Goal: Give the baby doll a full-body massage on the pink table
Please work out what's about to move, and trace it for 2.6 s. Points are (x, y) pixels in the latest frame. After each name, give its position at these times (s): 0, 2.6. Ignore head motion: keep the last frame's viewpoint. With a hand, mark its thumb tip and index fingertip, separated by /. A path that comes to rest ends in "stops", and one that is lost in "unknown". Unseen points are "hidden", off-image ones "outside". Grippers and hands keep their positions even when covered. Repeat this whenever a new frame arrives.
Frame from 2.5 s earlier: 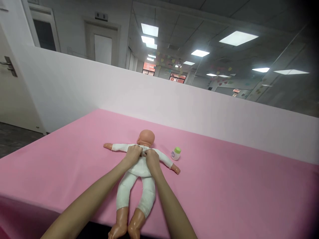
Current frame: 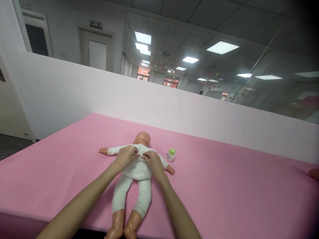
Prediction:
left hand: (137, 155)/(136, 158) (135, 164)/(134, 168)
right hand: (144, 157)/(141, 160) (141, 165)/(138, 171)

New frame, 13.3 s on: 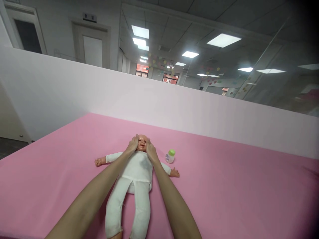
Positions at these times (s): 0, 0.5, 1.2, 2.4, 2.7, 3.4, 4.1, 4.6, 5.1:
right hand: (149, 138)/(145, 139) (146, 139)/(146, 138) (172, 151)/(169, 148) (116, 170)/(127, 147) (126, 169)/(136, 150) (151, 140)/(151, 139) (146, 139)/(146, 138) stops

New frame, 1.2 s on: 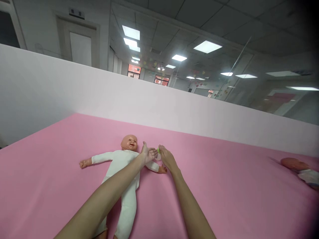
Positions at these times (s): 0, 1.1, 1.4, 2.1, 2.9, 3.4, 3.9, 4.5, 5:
left hand: (145, 139)/(156, 146) (110, 149)/(122, 139) (110, 148)/(127, 142) (126, 134)/(128, 137) (132, 137)/(129, 139) (129, 136)/(129, 140) (128, 137)/(128, 138) (128, 137)/(128, 140) (131, 150)/(129, 141)
right hand: (160, 149)/(157, 145) (101, 168)/(113, 145) (111, 167)/(123, 148) (140, 138)/(140, 137) (134, 138)/(135, 137) (136, 138)/(135, 137) (137, 138)/(135, 139) (137, 138)/(134, 139) (131, 151)/(132, 137)

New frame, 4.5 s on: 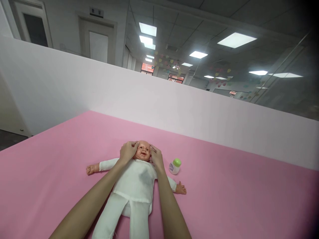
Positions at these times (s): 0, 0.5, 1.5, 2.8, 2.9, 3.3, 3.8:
left hand: (140, 142)/(140, 146) (142, 159)/(141, 148) (137, 156)/(139, 149) (130, 162)/(130, 156) (128, 163)/(127, 156) (108, 165)/(109, 161) (102, 162)/(100, 156)
right hand: (150, 145)/(146, 146) (142, 161)/(144, 143) (146, 159)/(148, 144) (144, 171)/(144, 165) (147, 173)/(147, 168) (178, 185)/(180, 185) (180, 182)/(180, 185)

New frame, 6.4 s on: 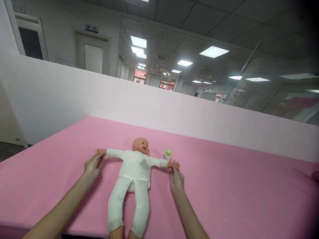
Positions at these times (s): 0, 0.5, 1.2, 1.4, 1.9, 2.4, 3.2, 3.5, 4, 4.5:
left hand: (105, 150)/(102, 152) (132, 167)/(133, 169) (108, 150)/(105, 150) (125, 154)/(123, 152) (123, 156)/(122, 155) (111, 150)/(108, 150) (109, 151)/(106, 152) (104, 153)/(101, 154) (131, 169)/(133, 171) (101, 155)/(98, 155)
right hand: (172, 161)/(172, 164) (145, 175)/(140, 173) (169, 160)/(170, 163) (152, 164)/(153, 163) (159, 162)/(161, 163) (168, 161)/(169, 164) (171, 162)/(172, 166) (172, 164)/(173, 167) (144, 177)/(141, 176) (173, 165)/(174, 169)

